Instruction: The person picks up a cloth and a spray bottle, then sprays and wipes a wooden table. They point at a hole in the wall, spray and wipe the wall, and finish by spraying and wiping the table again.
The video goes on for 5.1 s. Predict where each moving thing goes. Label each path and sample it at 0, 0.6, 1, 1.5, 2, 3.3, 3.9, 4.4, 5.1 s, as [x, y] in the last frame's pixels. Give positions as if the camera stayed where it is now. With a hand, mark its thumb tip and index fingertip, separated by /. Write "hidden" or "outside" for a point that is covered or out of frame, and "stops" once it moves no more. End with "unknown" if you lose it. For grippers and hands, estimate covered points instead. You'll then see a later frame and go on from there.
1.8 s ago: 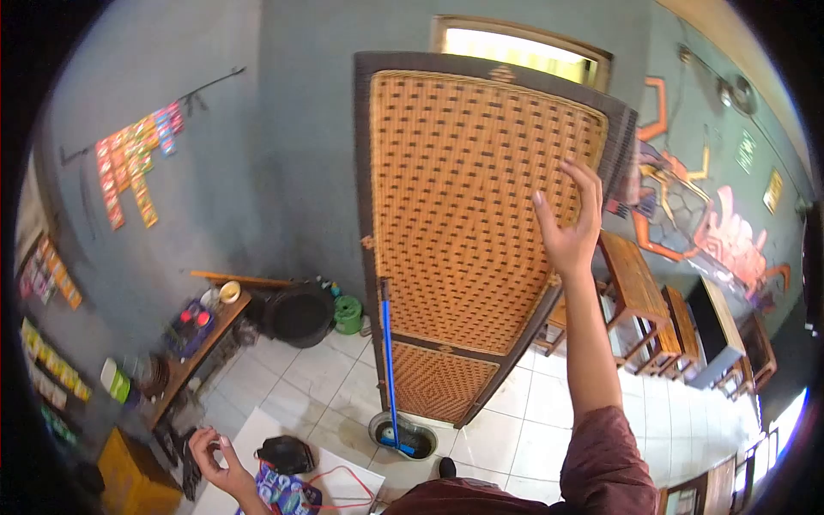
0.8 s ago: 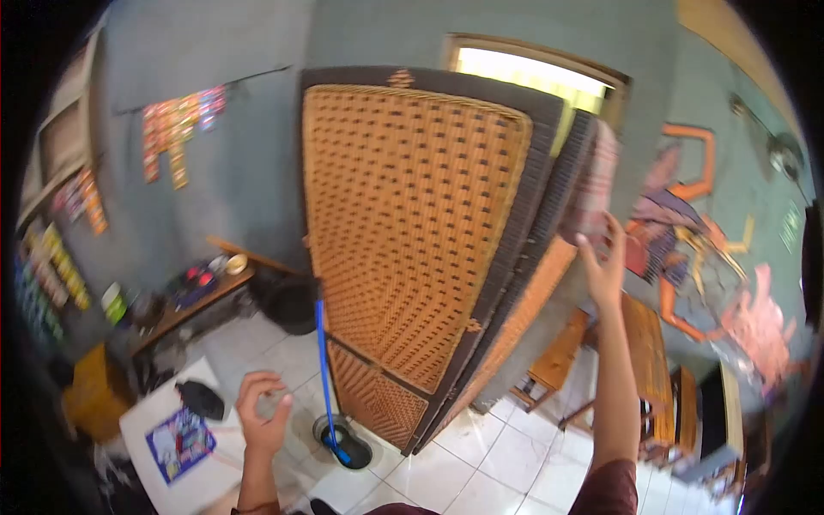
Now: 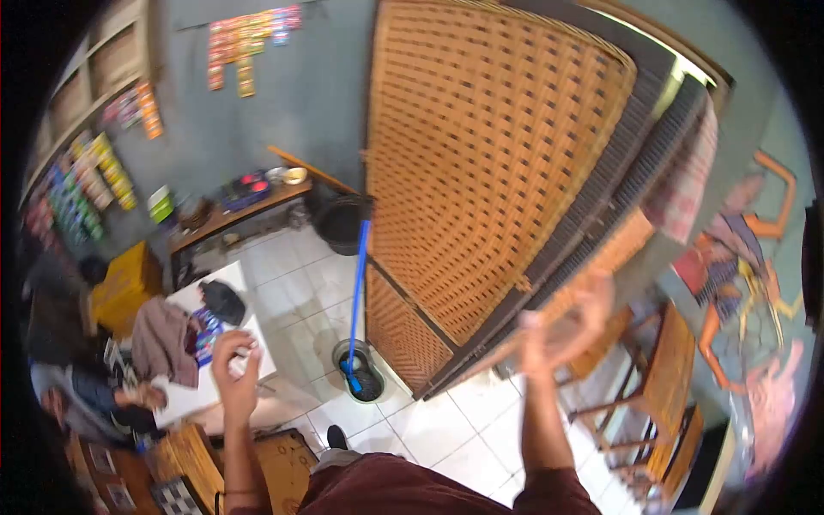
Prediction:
brown and red plaid cloth: [165, 339] [165, 339] [165, 339] [165, 339] [165, 339] [165, 339] [165, 339] [165, 339] [139, 317]
spray bottle with yellow label: [147, 397] [147, 397] [147, 397] [147, 397] [147, 397] [147, 397] [147, 397] [147, 397] [128, 356]
left hand: [255, 352]/[249, 346] [182, 345]/[172, 339] [180, 331]/[172, 320] [278, 188]/[311, 128] [621, 70]/outside [520, 36]/outside [184, 287]/[177, 265] [136, 374]/[110, 367] [114, 345]/[107, 339]
right hand: [528, 311]/[580, 287] [305, 308]/[318, 281] [259, 280]/[272, 251] [472, 270]/[551, 232] [695, 129]/[737, 113] [674, 84]/[692, 79] [341, 215]/[362, 159] [202, 335]/[198, 313] [146, 313]/[148, 311]

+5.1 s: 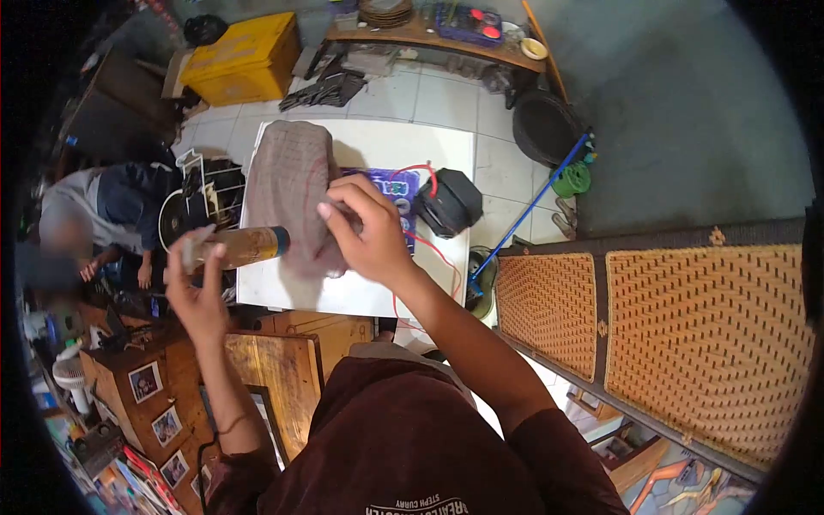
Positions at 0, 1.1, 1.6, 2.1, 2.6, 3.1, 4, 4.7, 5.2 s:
brown and red plaid cloth: [294, 193] outside outside outside outside outside outside outside outside
spray bottle with yellow label: [238, 247] outside outside outside outside outside outside outside outside
left hand: [217, 246]/[202, 230] outside outside outside outside outside outside outside outside
right hand: [327, 210]/[332, 205] outside outside outside outside outside outside outside outside

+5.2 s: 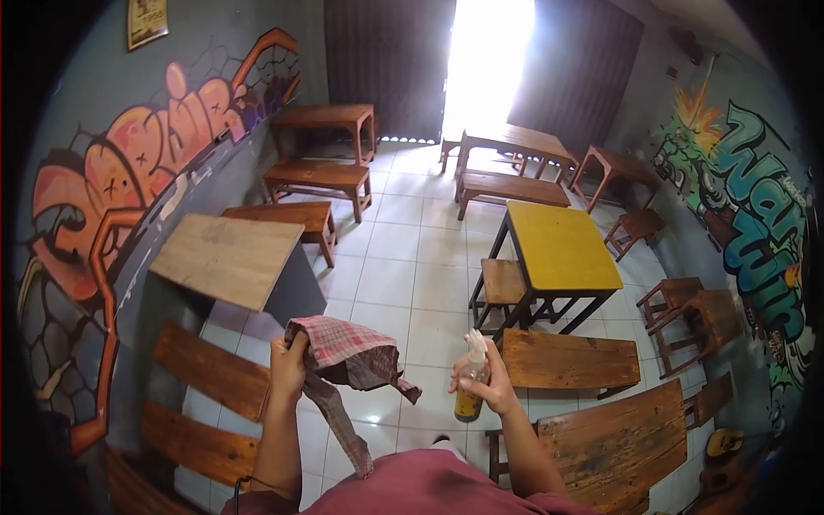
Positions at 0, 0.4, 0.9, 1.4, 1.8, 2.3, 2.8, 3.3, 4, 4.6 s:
brown and red plaid cloth: [348, 360] [385, 267] [355, 219] [367, 153] [385, 127] [363, 122] [375, 97] [373, 97] [355, 84] [353, 91]
spray bottle with yellow label: [472, 380] [497, 291] [421, 208] [438, 172] [448, 142] [409, 115] [427, 110] [416, 89] [391, 84] [373, 81]
left hand: [305, 327]/[319, 331] [341, 233]/[354, 242] [316, 199]/[326, 205] [342, 137]/[351, 144] [363, 117]/[369, 122] [342, 114]/[348, 118] [359, 91]/[362, 93] [355, 92]/[353, 94] [343, 80]/[345, 84] [341, 88]/[342, 91]
right hand: [461, 383]/[468, 337] [488, 289]/[493, 264] [415, 209]/[406, 193] [433, 171]/[434, 160] [445, 138]/[444, 133] [407, 114]/[402, 110] [424, 106]/[425, 105] [413, 85]/[411, 85] [388, 80]/[385, 83] [369, 79]/[364, 81]

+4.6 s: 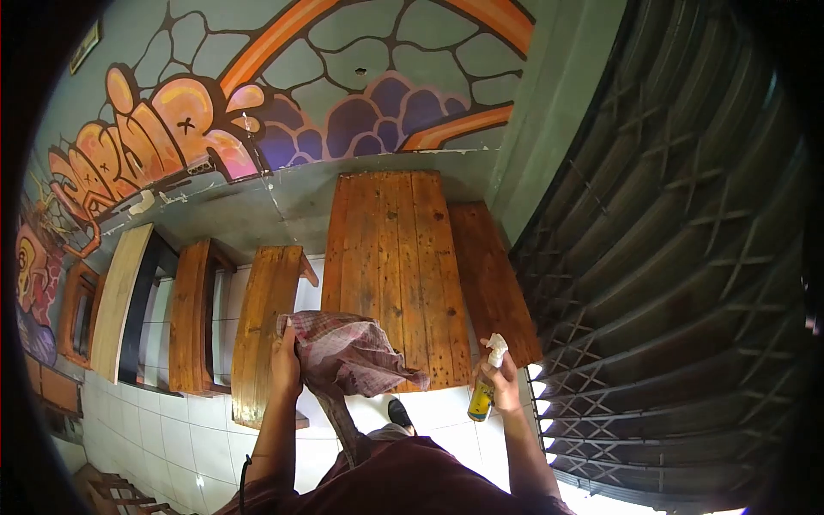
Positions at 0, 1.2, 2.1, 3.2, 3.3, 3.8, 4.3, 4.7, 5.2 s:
brown and red plaid cloth: [348, 357] [360, 350] [366, 355] [371, 218] [371, 232] [357, 280] [346, 364] [345, 370] [349, 394]
spray bottle with yellow label: [485, 382] [457, 256] [439, 252] [460, 217] [448, 205] [420, 189] [461, 239] [460, 239] [466, 261]
left hand: [287, 324]/[303, 325] [397, 367]/[388, 352] [410, 370]/[379, 354] [397, 215]/[373, 203] [396, 234]/[371, 220] [375, 276]/[344, 269] [339, 347]/[314, 363] [333, 346]/[316, 365] [369, 382]/[327, 386]
right hand: [485, 365]/[484, 341] [443, 242]/[442, 235] [430, 244]/[424, 242] [457, 206]/[452, 204] [444, 194]/[439, 192] [414, 180]/[410, 181] [444, 227]/[454, 226] [444, 242]/[452, 237] [447, 266]/[449, 255]

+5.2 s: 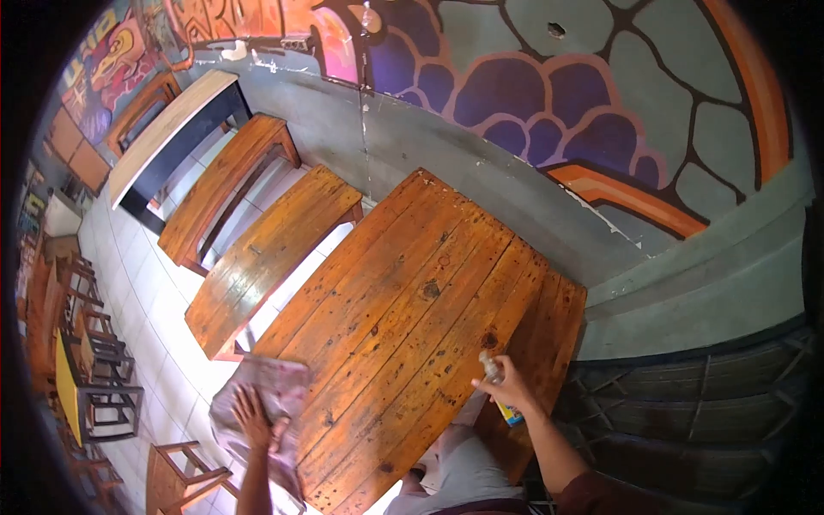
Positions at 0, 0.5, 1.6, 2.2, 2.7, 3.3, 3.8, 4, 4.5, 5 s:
brown and red plaid cloth: [261, 415] [297, 365] [442, 213] [470, 228] [493, 242] [426, 253] [467, 214] [369, 208] [365, 254] [433, 220]
spray bottle with yellow label: [501, 391] [493, 270] [538, 258] [520, 259] [565, 276] [551, 288] [573, 243] [546, 271] [536, 271] [547, 271]
left hand: [290, 418]/[249, 388] [337, 370]/[291, 343] [475, 212]/[468, 188] unknown
right hand: [474, 383]/[493, 362] [485, 263]/[481, 247] [535, 247]/[533, 235] [516, 250]/[508, 238] [569, 263]/[562, 254] [548, 279]/[545, 271] [578, 231]/[568, 223] [541, 260]/[530, 255] [532, 258]/[524, 258] [547, 255]/[542, 257]

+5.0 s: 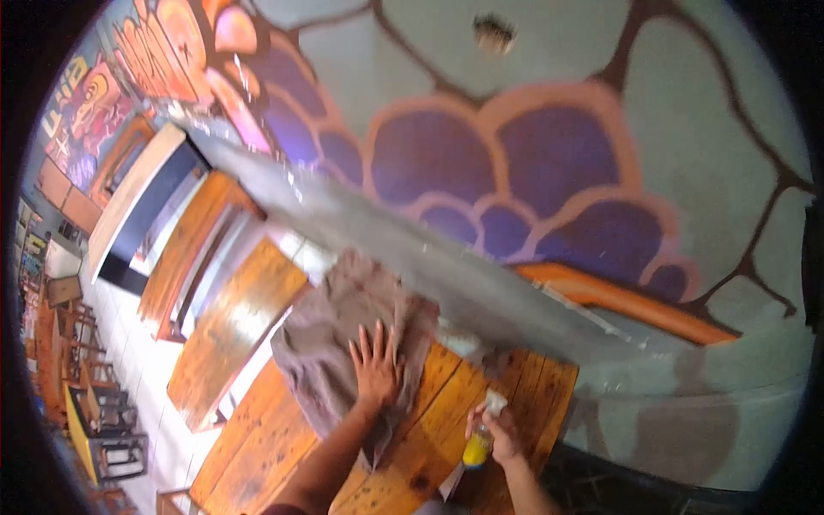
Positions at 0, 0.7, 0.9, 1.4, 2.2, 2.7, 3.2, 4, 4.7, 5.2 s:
brown and red plaid cloth: [354, 348] [497, 311] [494, 302] [480, 289] [484, 366] [496, 339] [489, 378] [493, 394] [516, 323] [527, 279]
spray bottle with yellow label: [482, 434] [525, 333] [541, 282] [537, 251] [523, 350] [552, 333] [541, 366] [538, 383] [590, 327] [613, 258]
left hand: [402, 359]/[390, 328] [504, 345]/[496, 305] [515, 355]/[502, 292] [477, 171]/[424, 135] [516, 102]/[474, 31] [530, 109]/[472, 37] [496, 134]/[463, 57] [521, 119]/[471, 57] [499, 123]/[464, 48] [506, 123]/[462, 37]
right hand: [485, 413]/[481, 409] [496, 293]/[479, 279] [524, 281]/[495, 270] [511, 273]/[515, 232] [497, 369]/[512, 330] [562, 328]/[533, 308] [546, 365]/[524, 347] [521, 394]/[523, 368] [602, 315]/[571, 298] [605, 258]/[589, 221]

